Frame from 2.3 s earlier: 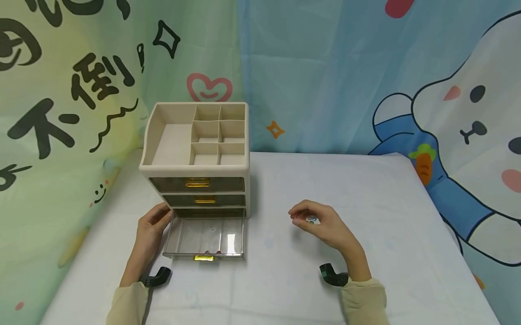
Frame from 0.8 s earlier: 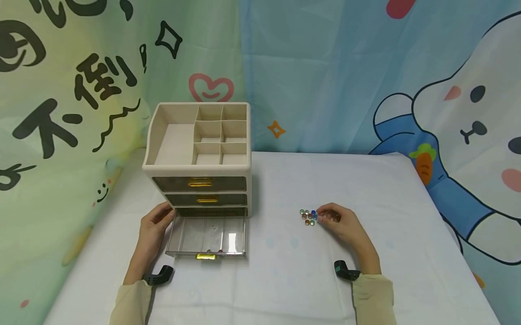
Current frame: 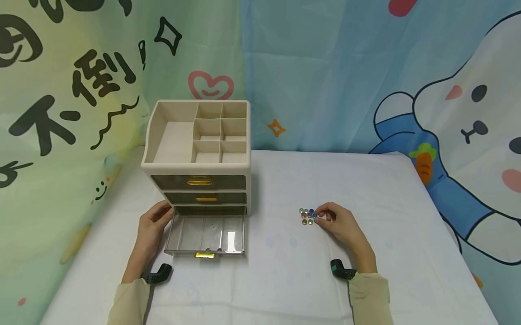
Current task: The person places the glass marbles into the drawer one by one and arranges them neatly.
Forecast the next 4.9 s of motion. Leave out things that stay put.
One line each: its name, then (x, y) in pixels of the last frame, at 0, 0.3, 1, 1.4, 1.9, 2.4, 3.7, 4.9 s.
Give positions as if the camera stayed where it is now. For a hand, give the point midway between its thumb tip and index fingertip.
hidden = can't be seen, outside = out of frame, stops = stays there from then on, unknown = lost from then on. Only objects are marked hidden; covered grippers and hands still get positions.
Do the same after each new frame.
light blue glass marble: (314, 215) (315, 215) (307, 209) (290, 212) (274, 217) (256, 223) (217, 233) (212, 242)
right hand: (321, 215) (321, 214) (312, 209) (296, 212) (280, 218) (262, 224) (226, 231) (222, 242)

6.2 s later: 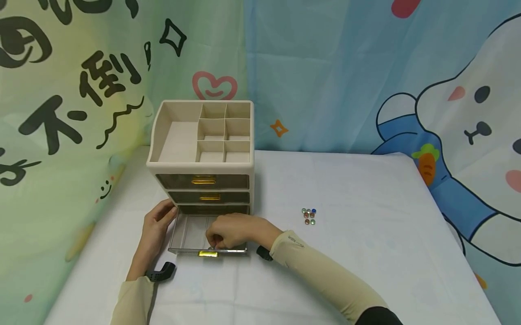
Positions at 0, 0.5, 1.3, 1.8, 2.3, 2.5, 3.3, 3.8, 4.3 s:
right hand: (224, 246) (223, 243) (236, 235) (264, 230) (292, 221) (301, 215) (322, 206) stops

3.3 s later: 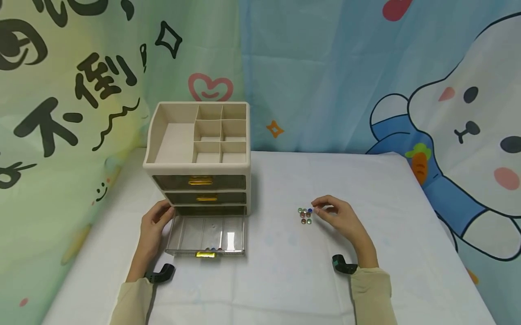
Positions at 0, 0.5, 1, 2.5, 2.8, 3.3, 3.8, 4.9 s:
dark blue glass marble: (310, 210) (310, 210) (310, 210) (293, 207) (274, 212) (255, 218) (239, 221) (203, 228)
right hand: (318, 205) (317, 206) (316, 209) (298, 207) (280, 212) (262, 219) (245, 221) (211, 227)

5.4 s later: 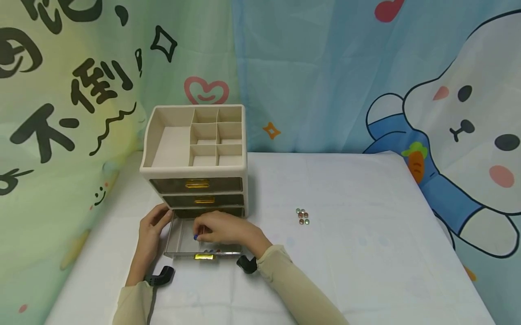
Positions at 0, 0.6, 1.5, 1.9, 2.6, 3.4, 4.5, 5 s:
dark blue glass marble: (196, 237) (197, 243) (198, 251) stops
right hand: (204, 236) (205, 242) (207, 249) (207, 247) (224, 235) (255, 220) (301, 207) (318, 207)

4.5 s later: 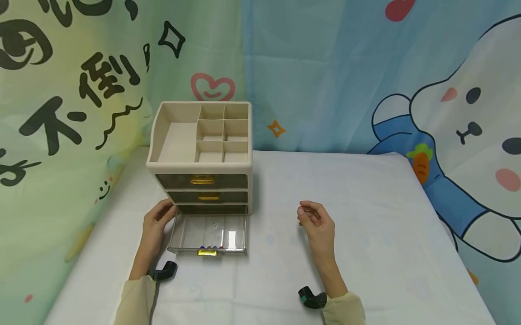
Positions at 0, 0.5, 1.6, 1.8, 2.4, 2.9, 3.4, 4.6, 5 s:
clear green glass marble: (310, 221) (310, 221) (310, 220) (310, 221) (309, 221) (308, 217) (293, 215) (237, 225) (215, 229)
right hand: (304, 206) (322, 206) (316, 217) (316, 217) (316, 219) (314, 217) (297, 214) (244, 225) (223, 229)

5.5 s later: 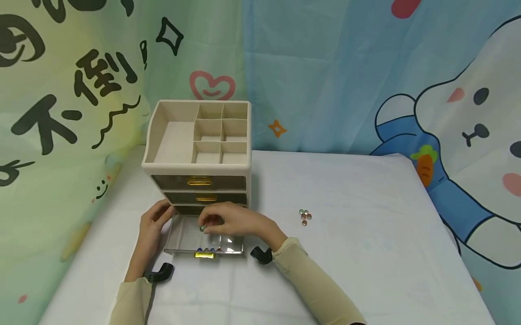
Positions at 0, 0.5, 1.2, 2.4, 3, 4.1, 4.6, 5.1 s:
clear green glass marble: (202, 228) (198, 232) (202, 242) (203, 246) stops
right hand: (210, 229) (206, 232) (212, 240) (213, 240) (216, 237) (259, 218) (287, 211) (310, 208)

